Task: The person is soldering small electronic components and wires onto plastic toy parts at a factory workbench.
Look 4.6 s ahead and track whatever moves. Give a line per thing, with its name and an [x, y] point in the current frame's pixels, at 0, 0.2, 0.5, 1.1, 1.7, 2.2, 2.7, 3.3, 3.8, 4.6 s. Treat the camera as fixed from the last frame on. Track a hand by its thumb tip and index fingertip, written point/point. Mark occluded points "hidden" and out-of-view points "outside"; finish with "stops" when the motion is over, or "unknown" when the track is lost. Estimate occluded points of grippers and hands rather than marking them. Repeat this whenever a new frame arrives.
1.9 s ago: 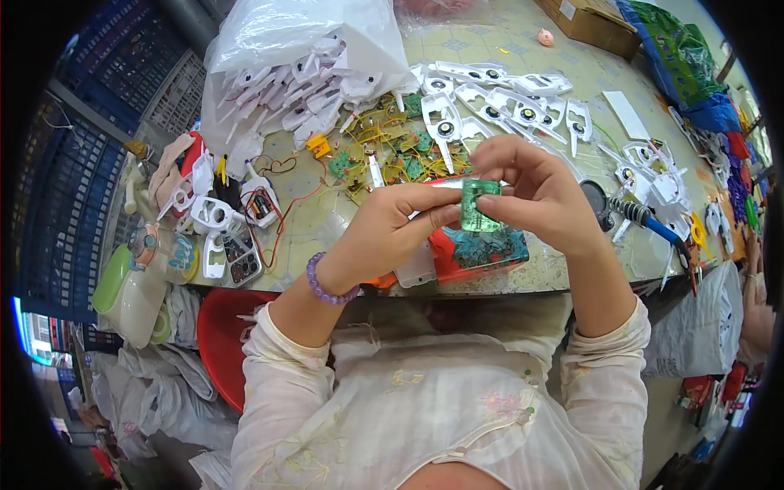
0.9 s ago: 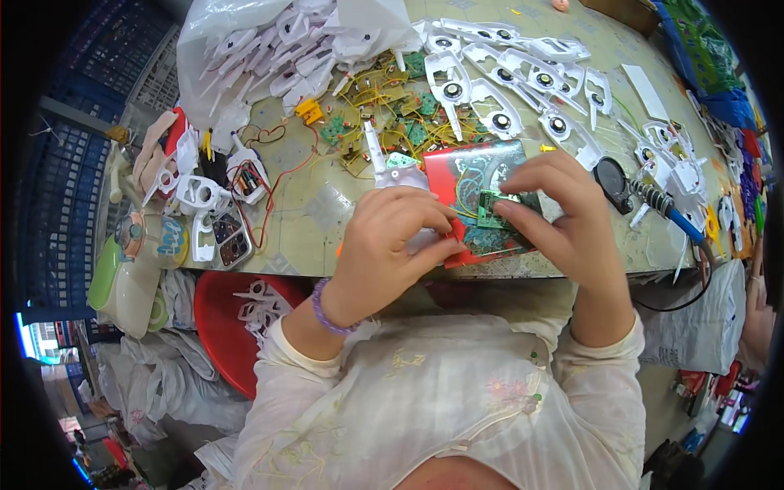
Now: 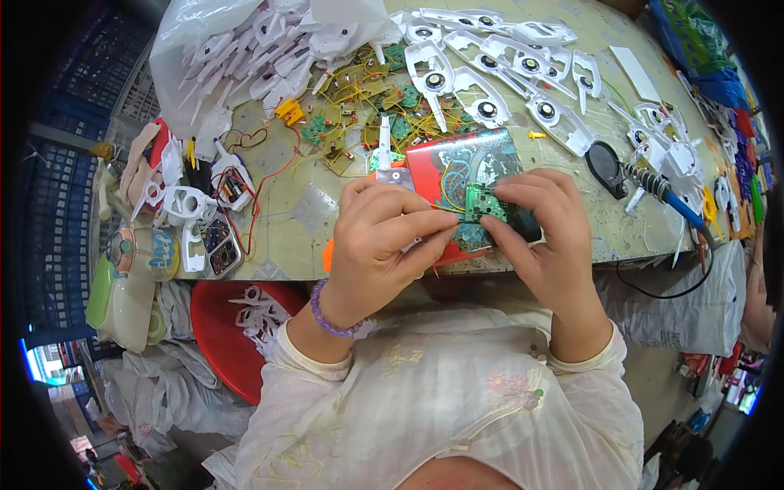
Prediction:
small green circuit board with yellow wires: [485, 205] [478, 202] [488, 201] [488, 178] [471, 199] [470, 200] [472, 199] [472, 199] [469, 201] [459, 205]
blue and black soldering iron: [671, 198] [671, 198] [671, 198] [671, 196] [718, 291] [572, 293] [565, 290] [558, 298] [527, 169] [493, 163]
left hand: [440, 233]/[442, 221] [451, 232]/[457, 224] [452, 232]/[450, 224] [460, 214]/[463, 209] [439, 228]/[444, 227] [438, 230]/[441, 230] [444, 237]/[441, 231] [444, 239]/[441, 231] [440, 235]/[445, 231] [435, 245]/[437, 233]
right hand: [496, 217]/[505, 193] [495, 214]/[495, 189] [635, 212]/[646, 209] [692, 190]/[685, 183] [740, 313]/[732, 327] [636, 364]/[621, 313] [624, 362]/[611, 313] [606, 378]/[599, 330] [511, 213]/[514, 178] [485, 212]/[486, 187]

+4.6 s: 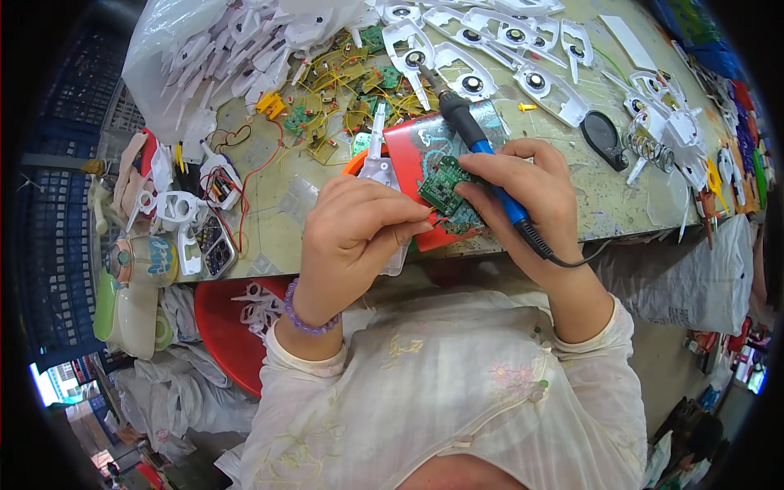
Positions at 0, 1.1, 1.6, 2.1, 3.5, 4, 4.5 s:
blue and black soldering iron: [474, 137] [568, 161] [569, 264] [562, 263] [562, 265] [558, 265] [569, 267]
right hand: [472, 190]/[470, 163] [577, 208]/[588, 172] [607, 310]/[601, 286] [597, 307]/[594, 284] [597, 313]/[592, 286] [589, 310]/[587, 285] [605, 311]/[600, 285]

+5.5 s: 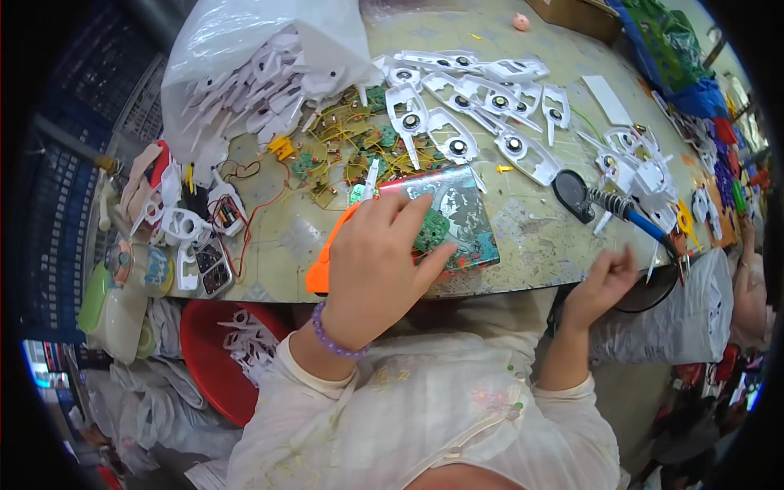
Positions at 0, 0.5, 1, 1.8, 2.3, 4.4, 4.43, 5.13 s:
small green circuit board with yellow wires: [430, 230] [349, 247] [338, 259] [334, 243] [334, 238] hidden hidden [388, 299]
white toy front shell with speaker: [527, 156] [527, 156] [527, 156] [527, 156] [527, 156] [419, 215] [419, 214] [422, 219]
left hand: [440, 245]/[423, 209] [354, 271]/[338, 217] [339, 287]/[324, 244] [350, 264]/[309, 223] [347, 257]/[307, 213] [385, 248]/[376, 243] [386, 247]/[378, 243] [399, 273]/[401, 264]
right hand: [600, 251]/[626, 244] [478, 283]/[490, 269] [375, 272]/[370, 246] [404, 283]/[378, 269] [401, 287]/[375, 275] [421, 244]/[433, 229] [410, 249]/[427, 233] [429, 276]/[437, 260]

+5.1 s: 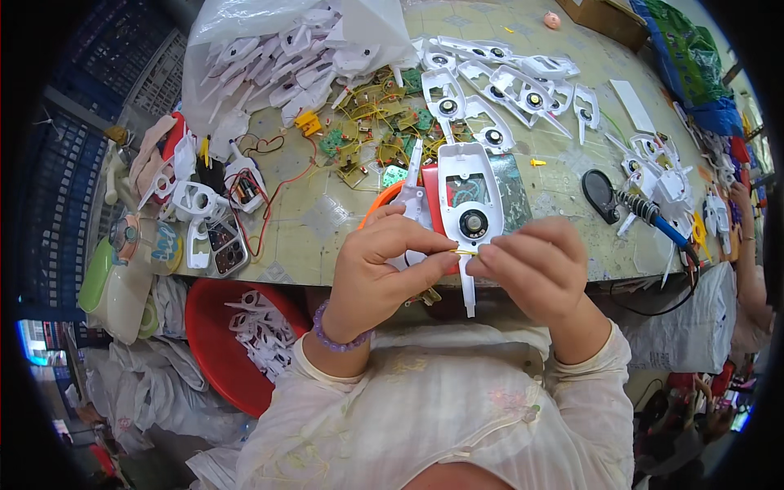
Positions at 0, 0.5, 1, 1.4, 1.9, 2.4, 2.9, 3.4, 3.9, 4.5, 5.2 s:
blue and black soldering iron: [654, 219] [654, 219] [662, 220] [708, 301] [590, 299] [593, 295] [606, 290] [585, 281] [583, 278] [575, 280] [606, 278]
left hand: [445, 260]/[448, 250] [440, 239]/[441, 233] [447, 235]/[447, 234] [447, 233]/[445, 234] [447, 231]/[450, 230] [447, 229]/[452, 225] [457, 238]/[452, 231] [465, 234]/[463, 228] stops
right hand: [476, 265]/[491, 248] [561, 247]/[568, 237] [673, 215]/[675, 213] [731, 321]/[726, 322] [657, 367]/[642, 318] [665, 355]/[646, 309] [673, 330]/[652, 305] [651, 339]/[636, 294] [649, 337]/[634, 292] [639, 338]/[627, 297] [662, 326]/[646, 298]

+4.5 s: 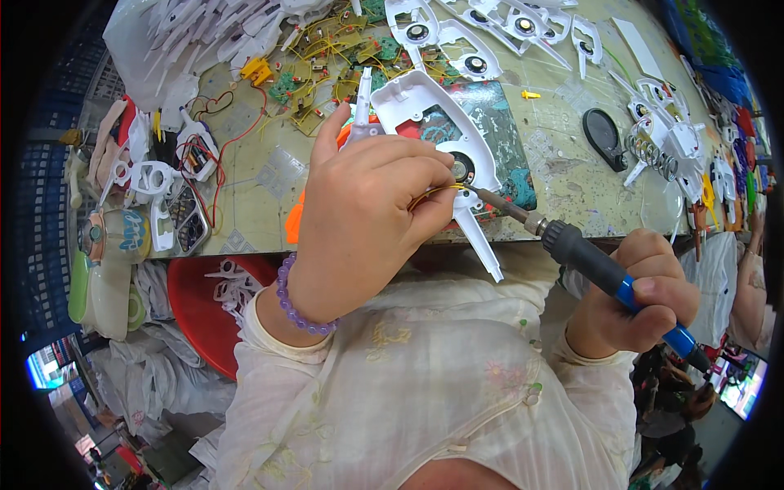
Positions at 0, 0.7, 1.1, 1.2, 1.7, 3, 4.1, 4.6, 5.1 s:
blue and black soldering iron: [588, 261] [622, 250] [627, 245] [626, 246] [626, 254] [609, 251] [605, 250] [631, 255] [672, 252]
left hand: [440, 186]/[437, 182] [438, 185]/[434, 182] [429, 203]/[436, 190] [432, 203]/[436, 187] [447, 189]/[436, 194] stops
right hand: [660, 345]/[648, 282] [680, 319]/[665, 277] [676, 297]/[663, 267] [677, 299]/[662, 267] [681, 321]/[664, 277] [656, 339]/[646, 282] [656, 338]/[642, 280] [672, 286]/[648, 265] [705, 308]/[686, 281]

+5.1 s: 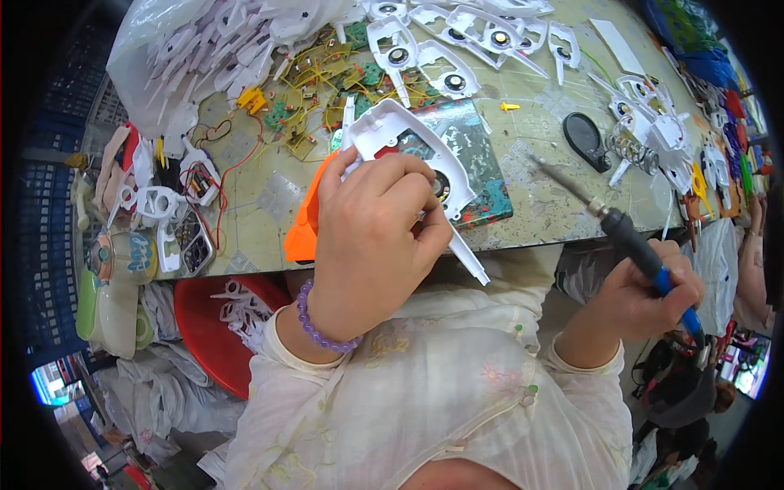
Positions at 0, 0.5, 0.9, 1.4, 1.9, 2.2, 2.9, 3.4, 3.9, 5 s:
small green circuit board with yellow wires: [384, 262] [384, 262] [384, 262] [376, 243] [338, 255] [344, 230] [315, 245] [253, 297] hidden hidden
blue and black soldering iron: [631, 241] [714, 233] [664, 190] stops
white toy front shell with speaker: [419, 165] [420, 172] [417, 170] [411, 184] [418, 238] [363, 207] [315, 198] [286, 246] [183, 331] hidden
white toy back shell: [348, 125] [348, 125] [348, 125] [348, 125] [348, 125] [348, 153] [351, 215] [304, 250] [180, 345] hidden
left hand: [429, 206]/[421, 209] [419, 206]/[414, 209] [370, 249]/[344, 222] [362, 266]/[370, 253] [350, 278]/[325, 244] [341, 249]/[335, 209] [321, 293]/[257, 190] [202, 259]/[259, 205] [182, 354]/[181, 331] [239, 91]/[238, 82]
right hand: [693, 295]/[671, 272] [731, 242]/[722, 235] [614, 199]/[642, 192] [447, 284]/[428, 275] [295, 191]/[291, 158] [345, 102]/[354, 105] [347, 114]/[349, 111] [243, 149]/[249, 137] [196, 304]/[167, 254] [504, 239]/[505, 233]

